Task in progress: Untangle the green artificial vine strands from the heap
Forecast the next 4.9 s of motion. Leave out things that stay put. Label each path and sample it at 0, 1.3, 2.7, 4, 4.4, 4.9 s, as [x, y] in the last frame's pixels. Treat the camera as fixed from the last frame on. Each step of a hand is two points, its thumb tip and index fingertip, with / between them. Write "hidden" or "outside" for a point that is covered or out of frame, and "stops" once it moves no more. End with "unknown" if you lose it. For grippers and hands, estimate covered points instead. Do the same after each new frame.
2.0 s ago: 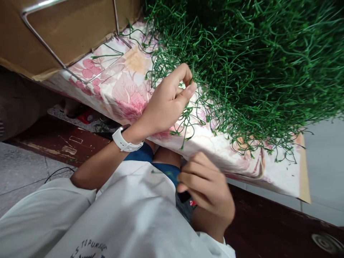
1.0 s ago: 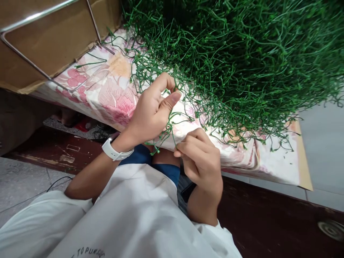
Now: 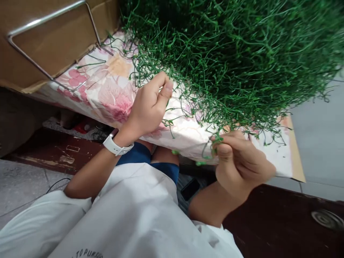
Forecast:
small bunch of green vine strands: [169, 123] [189, 116] [176, 115] [169, 111] [167, 109] [161, 87]
forked green vine strand: hidden hidden hidden hidden [170, 119] [186, 133]
left hand: [182, 80]/[166, 98] [182, 109]/[175, 120] [189, 102]/[188, 92] [190, 90]/[174, 74] [183, 83]/[175, 76] [177, 74]/[161, 69]
right hand: [215, 145]/[211, 142] [225, 140]/[218, 144] [199, 127]/[193, 122] [204, 124]/[193, 121] [178, 125]/[173, 135] [200, 144]/[203, 157]

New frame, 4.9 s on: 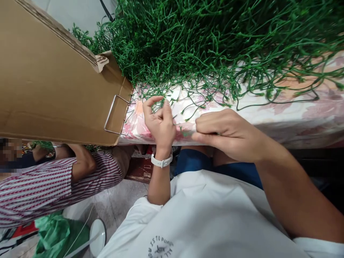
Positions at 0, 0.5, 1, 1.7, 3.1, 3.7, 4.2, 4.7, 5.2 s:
small bunch of green vine strands: [159, 109] [161, 105] [149, 103] [170, 119] [171, 116] [176, 113] [147, 113] [156, 113] [165, 118]
forked green vine strand: [185, 133] [215, 142] hidden hidden hidden hidden hidden hidden hidden
left hand: [159, 97]/[155, 98] [170, 99]/[165, 101] [130, 103]/[140, 104] [221, 167]/[208, 143] unknown
right hand: [197, 138]/[227, 147] [213, 129]/[214, 137] [254, 51]/[272, 8] [192, 124]/[186, 123] [195, 118]/[193, 122] [195, 118]/[193, 122] [215, 101]/[217, 114] [213, 99]/[215, 56] [178, 122]/[180, 126]

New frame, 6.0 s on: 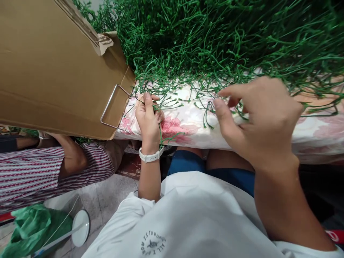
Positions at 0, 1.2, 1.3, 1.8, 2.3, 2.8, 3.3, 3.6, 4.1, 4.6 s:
small bunch of green vine strands: [160, 113] [155, 101] [154, 101] [153, 102] [179, 105] [156, 98] [165, 98] [167, 104] [161, 109] [165, 111]
left hand: [146, 87]/[155, 101] [153, 97]/[159, 108] [143, 96]/[149, 107] [144, 89]/[151, 101] [191, 115]/[176, 117] [158, 95]/[152, 109] [168, 93]/[167, 111] [161, 92]/[172, 103] [156, 96]/[162, 90] [166, 103]/[167, 91]
right hand: [213, 108]/[212, 104] [182, 124]/[187, 136] [185, 127]/[191, 139] [191, 112]/[189, 119] [200, 101]/[201, 109] [205, 113]/[208, 121] [208, 99]/[201, 91] [186, 112]/[181, 108] [182, 115]/[185, 97] [182, 115]/[181, 117]

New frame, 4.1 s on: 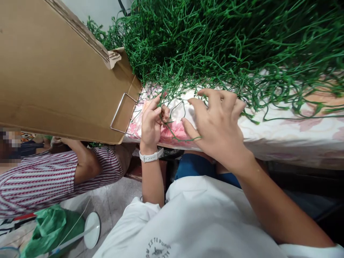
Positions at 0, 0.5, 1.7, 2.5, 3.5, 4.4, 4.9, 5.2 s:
small bunch of green vine strands: [166, 115] [170, 117] [162, 114] [185, 128] [169, 121] [191, 117] [163, 125] [163, 123]
left hand: [160, 103]/[167, 96] [170, 109]/[171, 98] [142, 103]/[143, 106] [168, 116]/[176, 105] [163, 108]/[163, 113] [203, 121]/[196, 89] [146, 107]/[140, 94] [141, 112]/[141, 100]
right hand: [186, 120]/[189, 102] [187, 120]/[185, 122] [205, 123]/[202, 134] [219, 121]/[216, 126] [246, 108]/[246, 95] [216, 119]/[205, 126] [260, 83]/[271, 48] [238, 109]/[238, 87]

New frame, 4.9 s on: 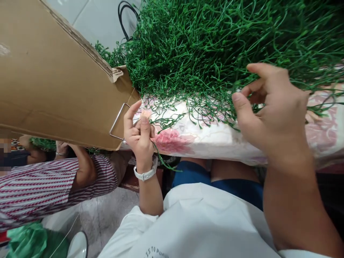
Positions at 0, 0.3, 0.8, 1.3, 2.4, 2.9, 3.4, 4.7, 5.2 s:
small bunch of green vine strands: [159, 130] [159, 129] [180, 130] [166, 130] [168, 132] [166, 131] [164, 130] [171, 126] [201, 127]
green vine sprig: hidden hidden hidden hidden hidden hidden [211, 116] [224, 113] [222, 110]
left hand: [145, 116]/[140, 105] [142, 119]/[141, 109] [172, 132]/[181, 123] [154, 129]/[156, 133] [165, 125]/[167, 131] [162, 124]/[165, 130] [160, 123]/[163, 130] [166, 119]/[168, 126] [210, 115]/[211, 117]
right hand: [233, 99]/[237, 76] [216, 119]/[214, 102] [194, 131]/[190, 136] [223, 125]/[206, 128] [219, 115]/[203, 99] [207, 118]/[204, 98] [207, 108]/[221, 108] [230, 93]/[224, 96] [242, 98]/[219, 116]

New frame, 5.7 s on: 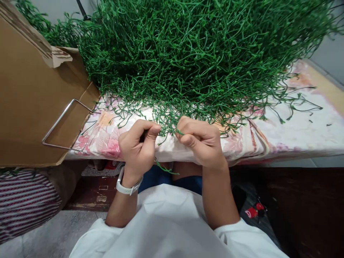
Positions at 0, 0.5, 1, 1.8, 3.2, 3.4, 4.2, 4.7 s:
small bunch of green vine strands: [160, 147] [115, 157] [138, 162] [147, 148] [143, 148] [145, 149] [146, 150] [139, 149]
left hand: [155, 125]/[158, 132] [98, 126]/[108, 140] [148, 122]/[145, 135] [148, 121]/[145, 133] [141, 117]/[136, 129] [148, 123]/[145, 132] [146, 123]/[146, 131] [129, 110]/[129, 122]
right hand: [180, 140]/[185, 149] [165, 120]/[175, 135] [172, 113]/[179, 128] [156, 136]/[162, 138] [171, 119]/[167, 106] [159, 132]/[155, 126] [165, 136]/[163, 145] [163, 132]/[166, 139]

